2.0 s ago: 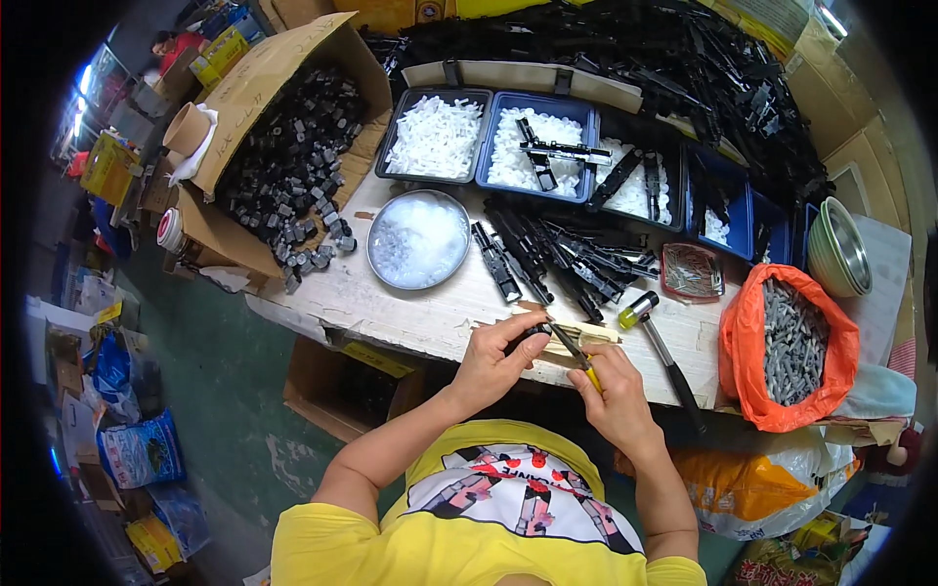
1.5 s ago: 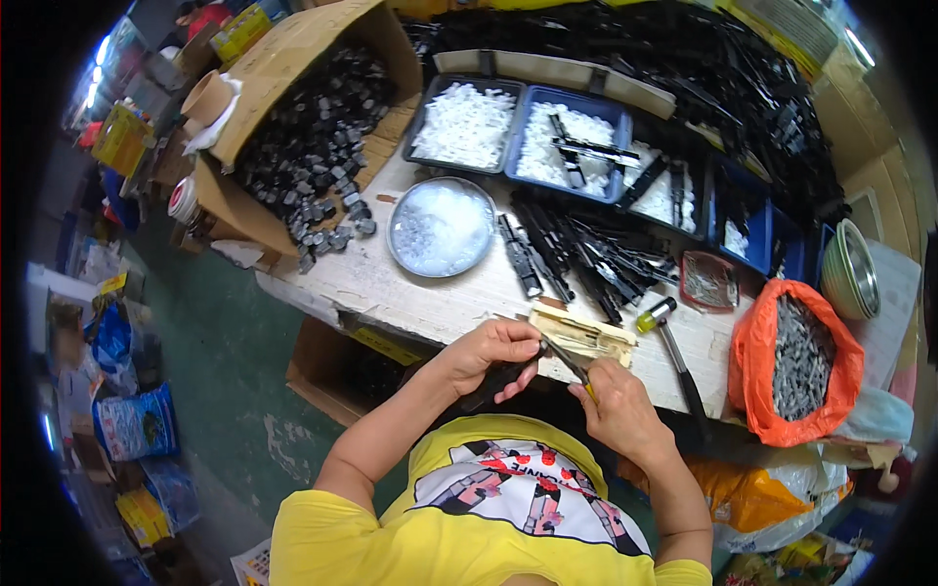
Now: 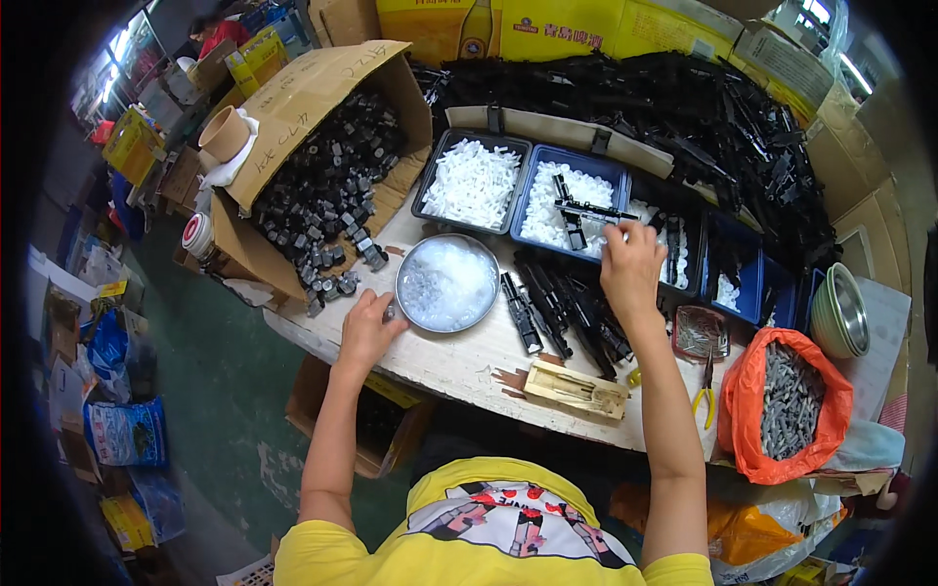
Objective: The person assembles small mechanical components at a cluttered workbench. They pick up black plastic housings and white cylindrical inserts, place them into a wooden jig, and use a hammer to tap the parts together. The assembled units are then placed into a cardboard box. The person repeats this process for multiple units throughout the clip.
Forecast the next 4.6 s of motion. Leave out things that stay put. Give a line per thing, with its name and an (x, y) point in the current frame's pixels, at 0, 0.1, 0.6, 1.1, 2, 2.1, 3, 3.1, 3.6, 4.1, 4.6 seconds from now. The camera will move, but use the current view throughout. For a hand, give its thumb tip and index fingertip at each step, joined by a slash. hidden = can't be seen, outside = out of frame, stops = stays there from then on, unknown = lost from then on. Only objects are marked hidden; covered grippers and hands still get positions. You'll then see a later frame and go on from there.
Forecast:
black plastic housing: (598, 212) (597, 209) (655, 304) (583, 393) (589, 390) (589, 390) (614, 399) stops
small grey and black cylindrical part: (390, 312) (388, 312) (374, 329) (469, 367) (548, 379) stops
white plastic insert: hidden hidden hidden hidden hidden hidden hidden hidden (565, 256) (585, 382) (581, 385)
left hand: (399, 323)/(392, 300) (394, 326)/(389, 305) (393, 335)/(387, 322) (473, 378)/(472, 359) (545, 375)/(539, 369) (546, 372)/(538, 366) (554, 211)/(549, 201) (554, 205)/(554, 193) (562, 263)/(570, 249) (584, 394)/(597, 349) (582, 396)/(597, 355)
right hand: (611, 248)/(607, 234) (625, 229)/(618, 216) (681, 323)/(687, 308) (591, 398)/(588, 389) (575, 389)/(576, 378) (574, 389)/(576, 378) (697, 334)/(698, 326) (697, 335)/(699, 327) (702, 331)/(701, 323) (599, 376)/(600, 374) (593, 382)/(596, 380)

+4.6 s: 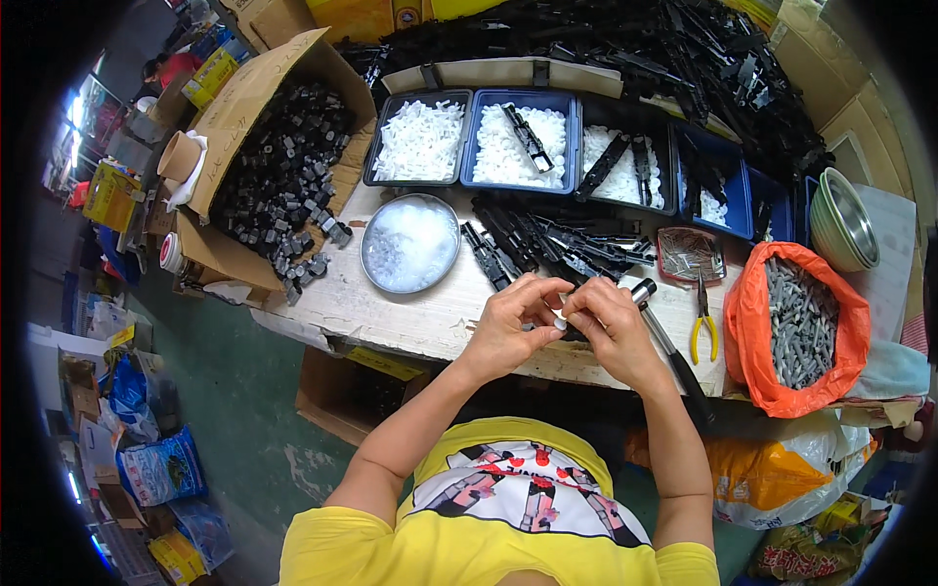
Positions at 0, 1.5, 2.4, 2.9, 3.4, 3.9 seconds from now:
white plastic insert: (558, 324) (534, 315) hidden hidden hidden hidden
white plastic insert: hidden hidden hidden hidden (620, 177) (623, 246)
left hand: (562, 336)/(570, 289) (528, 327)/(539, 306) (609, 215)/(605, 211) (621, 183)/(620, 183) (624, 169)/(625, 169) (620, 245)/(624, 238)
right hand: (571, 319)/(572, 316) (554, 326)/(550, 322) (690, 261)/(690, 253) (681, 258)/(678, 251) (685, 259)/(684, 252) (656, 263)/(657, 255)

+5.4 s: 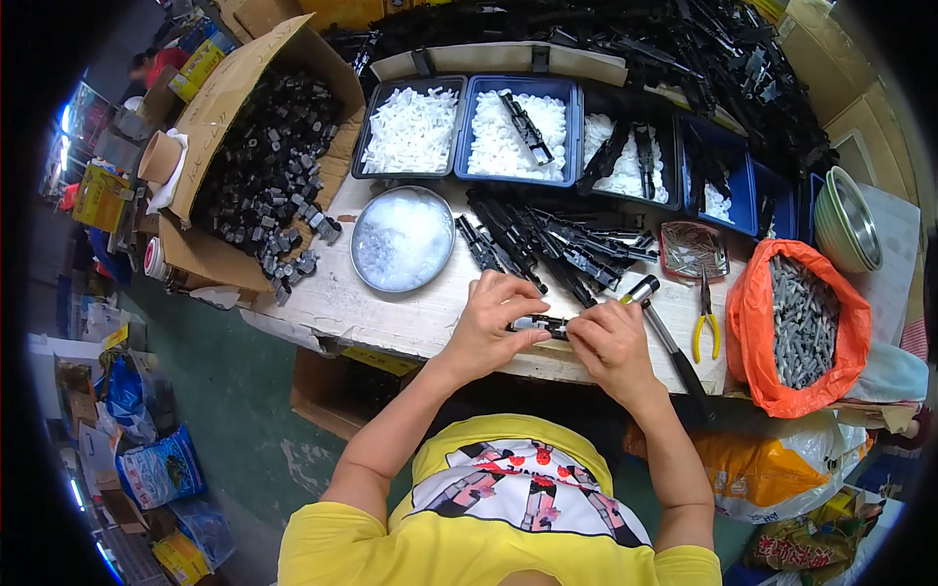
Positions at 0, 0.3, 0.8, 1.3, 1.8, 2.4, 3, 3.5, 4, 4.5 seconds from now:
white plastic insert: hidden hidden hidden hidden (722, 173) (661, 271) (611, 311) (599, 318) (587, 311) (541, 324)
left hand: (545, 336)/(545, 307) (543, 343)/(547, 319) (618, 289)/(615, 277) (703, 205)/(704, 202) (724, 171)/(722, 172) (659, 281)/(665, 267) (610, 316)/(620, 302) (599, 323)/(602, 313) (587, 316)/(586, 306) (538, 330)/(539, 319)
right hand: (573, 335)/(575, 329) (571, 341)/(565, 330) (679, 279)/(681, 274) (677, 265)/(673, 253) (694, 256)/(691, 247) (690, 278)/(694, 267) (627, 306)/(630, 289) (616, 312)/(615, 300) (601, 324)/(603, 312) (578, 334)/(579, 328)

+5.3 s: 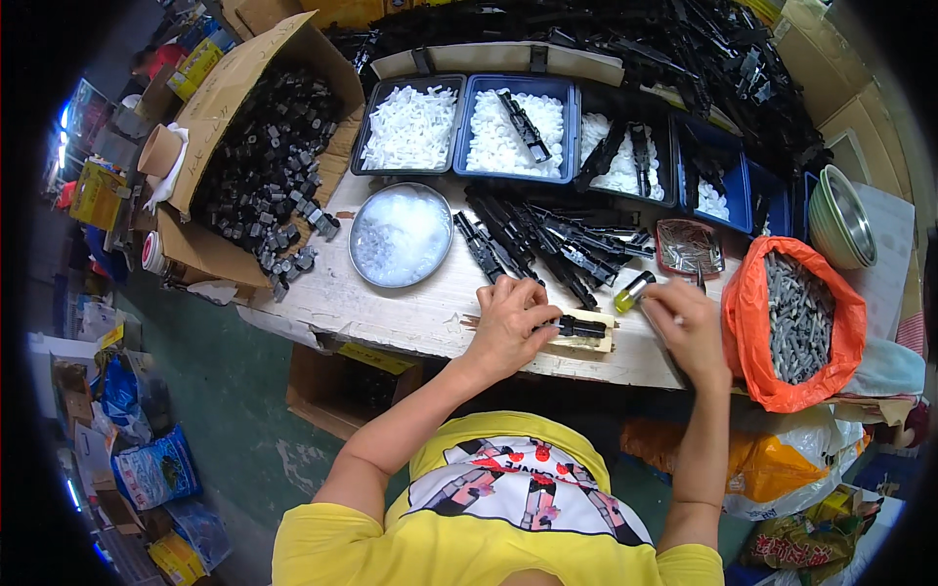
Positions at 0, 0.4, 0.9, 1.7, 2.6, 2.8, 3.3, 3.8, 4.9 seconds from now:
slim white plastic peg: hidden hidden hidden (358, 238) (502, 283) (532, 290) (543, 304) (554, 326) hidden
grey plastic rod: hidden hidden hidden hidden (561, 302) (561, 301) (569, 309) (590, 331) (583, 331)
left hand: (551, 333)/(554, 320) (554, 339)/(557, 328) (438, 160)/(433, 157) (361, 241)/(355, 235) (491, 285)/(490, 272) (519, 302)/(519, 287) (533, 308)/(537, 298) (543, 329)/(554, 301) (549, 335)/(553, 328)
right hand: (652, 305)/(652, 298) (789, 336)/(798, 328) (777, 332)/(784, 327) (785, 311)/(791, 307) (587, 312)/(583, 292) (576, 314)/(575, 295) (581, 320)/(578, 303) (612, 332)/(603, 324) (602, 329)/(609, 332)

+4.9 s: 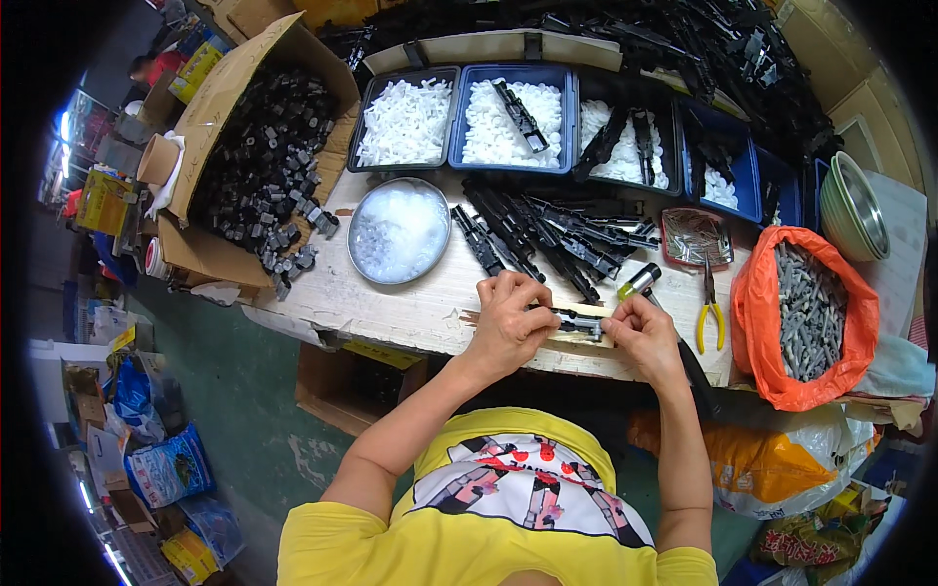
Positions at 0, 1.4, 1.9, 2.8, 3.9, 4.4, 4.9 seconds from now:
yellow-faced hammer: (670, 331) (670, 331) (670, 331) (666, 334) (648, 378) (609, 332) (662, 343)
black plastic housing cover: (643, 146) (648, 144) (617, 225) (552, 321) stops
left hand: (551, 330)/(555, 322) (543, 334)/(552, 326) (531, 331)/(531, 311) (520, 329)/(549, 309) (513, 323)/(553, 299) (519, 330)/(510, 280) (521, 339)/(518, 286)
right hand: (605, 323)/(613, 326) (636, 140)/(640, 136) (607, 247)/(627, 211) (614, 309)/(621, 280) (622, 344)/(627, 336) (563, 305)/(576, 307) (634, 305)/(637, 300)

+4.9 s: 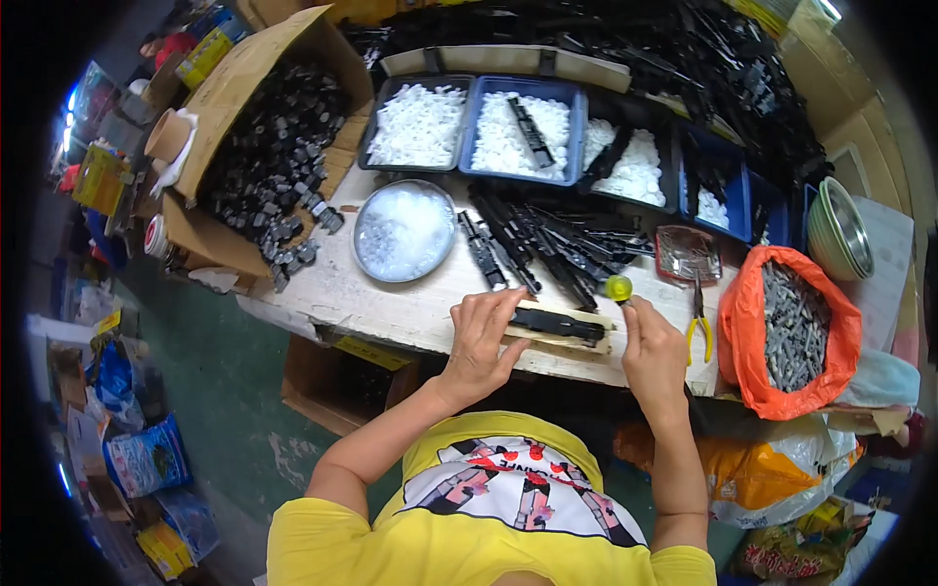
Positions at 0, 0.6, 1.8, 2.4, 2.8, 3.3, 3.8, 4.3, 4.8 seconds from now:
yellow-handled pliers: (698, 319) (694, 320) (580, 366) (571, 354) (565, 358) (515, 372) (699, 309) stops
black plastic housing: (557, 328) (533, 313) (534, 369) (513, 340) (510, 341) (412, 402) hidden hidden hidden
black plastic housing: (531, 133) (531, 133) (531, 133) (531, 133) (531, 133) (531, 133) (531, 133) (531, 133) (584, 142)
black plastic housing cover: (557, 324) (541, 312) (535, 370) (512, 341) (507, 341) (407, 403) hidden hidden hidden
small grey and black cylindrical part: hidden (537, 267) (555, 327) (535, 324) (528, 327) (444, 380) hidden hidden hidden
small grey and black cylindrical part: hidden hidden hidden hidden hidden hidden hidden (298, 261) (310, 276)
left hand: (517, 343)/(519, 290) (528, 293)/(534, 265) (557, 336)/(569, 320) (536, 335)/(543, 317) (531, 337)/(532, 317) (437, 381)/(448, 384) (313, 255)/(297, 249) (303, 267)/(294, 255) (299, 276)/(312, 258)
right hand: (627, 313)/(631, 309) (690, 325)/(703, 318) (584, 350)/(570, 343) (564, 373)/(570, 363) (559, 379)/(571, 367) (521, 395)/(538, 380) (690, 311)/(704, 314) (575, 184)/(569, 172) (594, 170)/(602, 163)

